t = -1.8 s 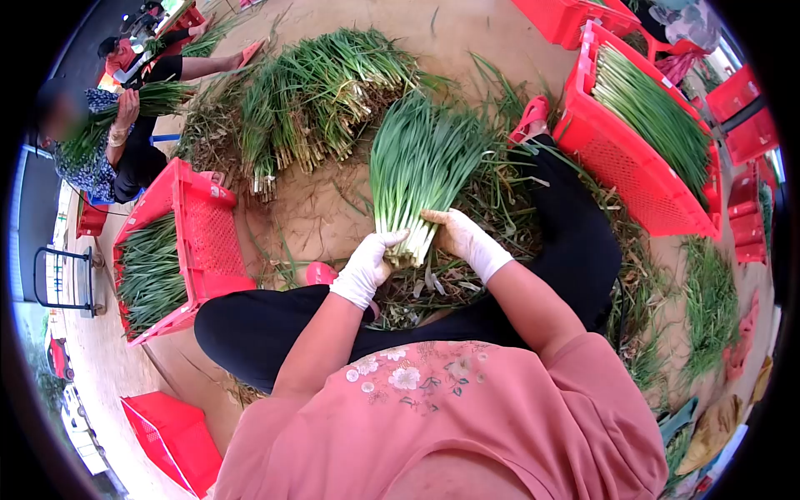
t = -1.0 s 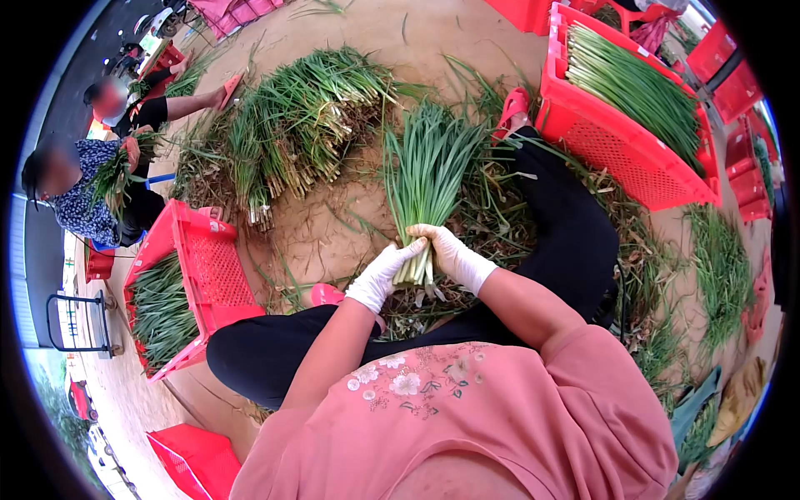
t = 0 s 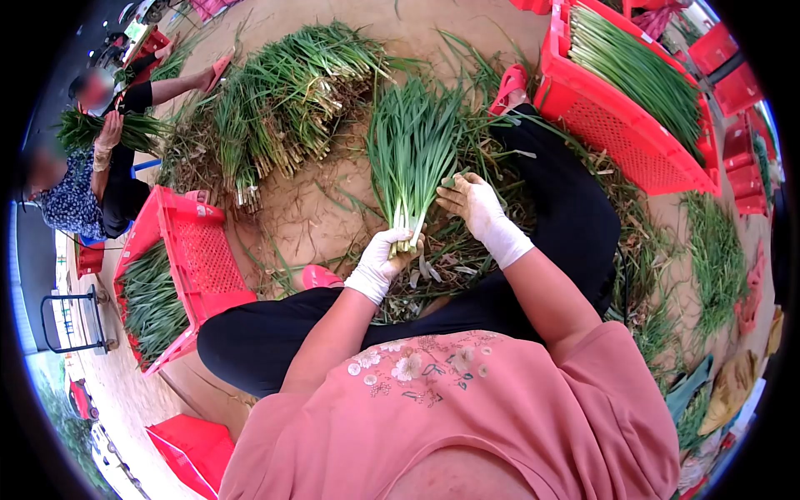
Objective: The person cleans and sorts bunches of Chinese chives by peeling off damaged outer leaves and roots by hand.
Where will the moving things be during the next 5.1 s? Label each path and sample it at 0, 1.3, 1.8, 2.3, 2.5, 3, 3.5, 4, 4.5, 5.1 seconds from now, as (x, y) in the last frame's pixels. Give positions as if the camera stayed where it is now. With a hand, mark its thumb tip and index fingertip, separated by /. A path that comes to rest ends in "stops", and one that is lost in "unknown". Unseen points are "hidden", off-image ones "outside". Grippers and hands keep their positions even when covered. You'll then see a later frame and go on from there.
right hand: (457, 176)/(454, 176) (433, 193)/(440, 201) (421, 221)/(434, 219) (431, 223)/(432, 224) (425, 236)/(427, 233) (422, 244)/(422, 232) (450, 190)/(448, 190) (418, 243)/(426, 246) (429, 228)/(430, 223) (443, 220)/(443, 212)

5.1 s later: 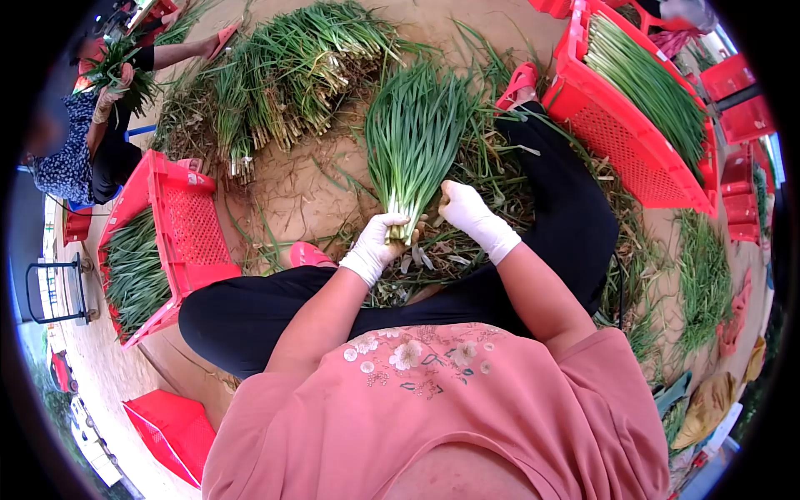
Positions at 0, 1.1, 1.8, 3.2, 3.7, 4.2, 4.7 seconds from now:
bunch of green Chinese chives: (412, 152) (413, 149) (415, 149) (413, 150) (406, 147) (403, 130) (408, 155)
left hand: (405, 221)/(417, 208) (415, 226)/(421, 215) (419, 229)/(419, 218) (409, 211)/(413, 207) (403, 215)/(405, 213) (369, 199)/(385, 192) (392, 216)/(408, 214)
right hand: (443, 207)/(443, 198) (423, 213)/(424, 210) (431, 205)/(432, 211) (421, 201)/(421, 199) (522, 136)/(512, 128) (402, 171)/(388, 165) (405, 190)/(400, 202)

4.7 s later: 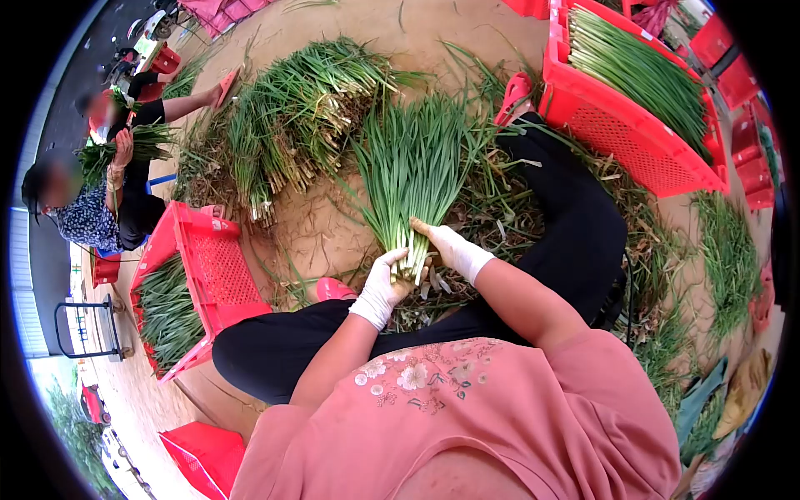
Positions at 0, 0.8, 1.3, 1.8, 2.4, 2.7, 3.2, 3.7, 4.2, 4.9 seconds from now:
bunch of green Chinese chives: (411, 187) (407, 189) (402, 191) (403, 190) (400, 189) (400, 188) (402, 185) (403, 181) (389, 145) (416, 132)
left hand: (402, 248)/(417, 244) (415, 265)/(417, 259) (402, 252)/(405, 247) (401, 253)/(408, 248) (404, 254)/(403, 250) (404, 255)/(404, 248) (401, 249)/(404, 243) (404, 254)/(411, 243) (355, 279)/(348, 227) (440, 284)/(385, 219)
right hand: (413, 221)/(411, 233) (407, 238)/(415, 231) (415, 243)/(406, 238) (449, 229)/(451, 233) (425, 261)/(423, 259) (426, 275)/(425, 273) (425, 263)/(425, 261) (438, 289)/(437, 289) (431, 169)/(369, 158) (417, 181)/(392, 179)

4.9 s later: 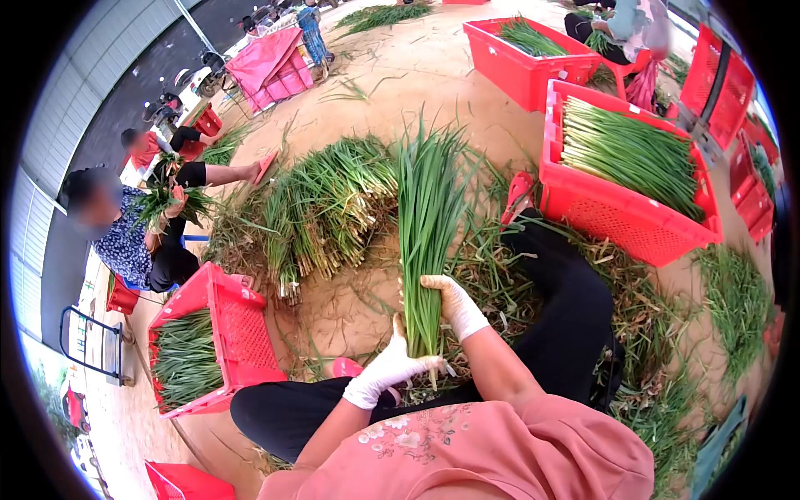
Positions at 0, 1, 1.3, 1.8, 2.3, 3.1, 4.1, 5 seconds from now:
bunch of green Chinese chives: (426, 237) (360, 237) (342, 235) (355, 252) (368, 258) (365, 256) (385, 245) (399, 236)
left hand: (441, 361)/(399, 308) (387, 269)/(362, 241) (365, 254)/(359, 242) (383, 285)/(374, 268) (393, 294)/(387, 274) (389, 293)/(385, 269) (401, 285)/(397, 262) (392, 265)/(388, 250)
right hand: (425, 278)/(406, 275) (365, 260)/(356, 254) (356, 299)/(355, 267) (359, 220)/(351, 208) (371, 231)/(378, 223) (383, 240)/(381, 225) (405, 220)/(414, 207) (445, 215)/(453, 201)

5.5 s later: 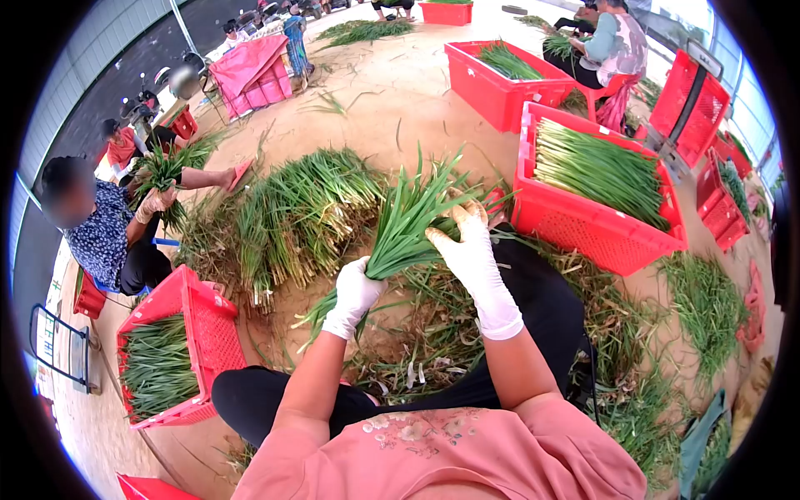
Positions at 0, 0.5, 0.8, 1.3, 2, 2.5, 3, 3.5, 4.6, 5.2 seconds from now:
bunch of green Chinese chives: (392, 251) (395, 257) (395, 259) (396, 264) (390, 266) (396, 276) (400, 283) (407, 285) (403, 285) (393, 274)
left hand: (385, 278)/(381, 266) (390, 285)/(384, 271) (390, 285)/(383, 275) (384, 293)/(379, 276) (378, 290)/(370, 280) (382, 294)/(377, 288) (384, 300)/(383, 289) (389, 301)/(387, 293) (386, 303)/(383, 294) (381, 297)/(376, 288)
right hand: (428, 235)/(438, 219) (421, 243)/(431, 231) (432, 239)/(437, 234) (451, 223)/(452, 216) (482, 217)/(483, 189) (487, 184)/(482, 184) (424, 257)/(425, 250) (446, 240)/(436, 219) (457, 251)/(469, 244) (426, 298)/(445, 286)

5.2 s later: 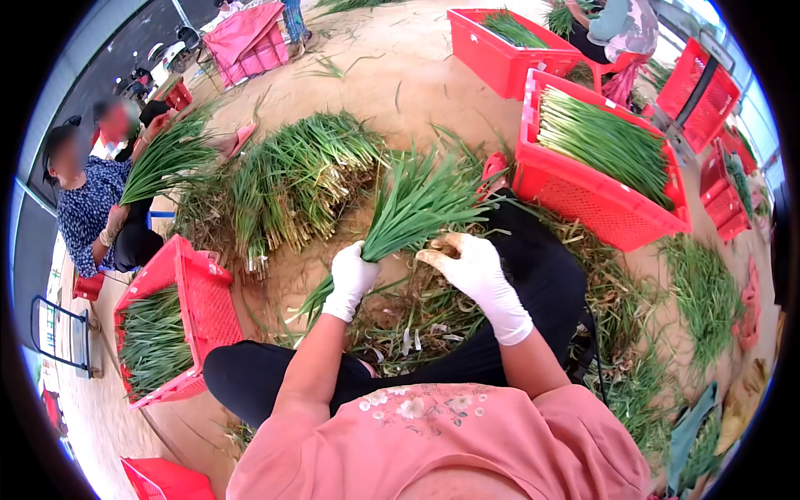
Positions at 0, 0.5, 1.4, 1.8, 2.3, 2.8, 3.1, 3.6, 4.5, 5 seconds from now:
bunch of green Chinese chives: (389, 235) (378, 228) (394, 229) (403, 236) (382, 220) (379, 225) (366, 221) (374, 222) (390, 233) (394, 234)
left hand: (376, 259)/(371, 250) (373, 258)/(372, 246) (380, 256)/(383, 247) (384, 263)/(391, 250) (380, 264)/(380, 241) (376, 270)/(377, 245) (373, 271)/(373, 237) (375, 277)/(375, 235) (377, 274)/(382, 251) (380, 278)/(382, 258)
right hand: (423, 259)/(443, 248) (434, 285)/(431, 277) (513, 159)/(519, 138) (478, 173)/(478, 167) (557, 155)/(557, 145) (548, 157)/(545, 149) (479, 181)/(488, 164) (512, 163)/(513, 148) (475, 164)/(470, 161) (461, 180)/(464, 167)

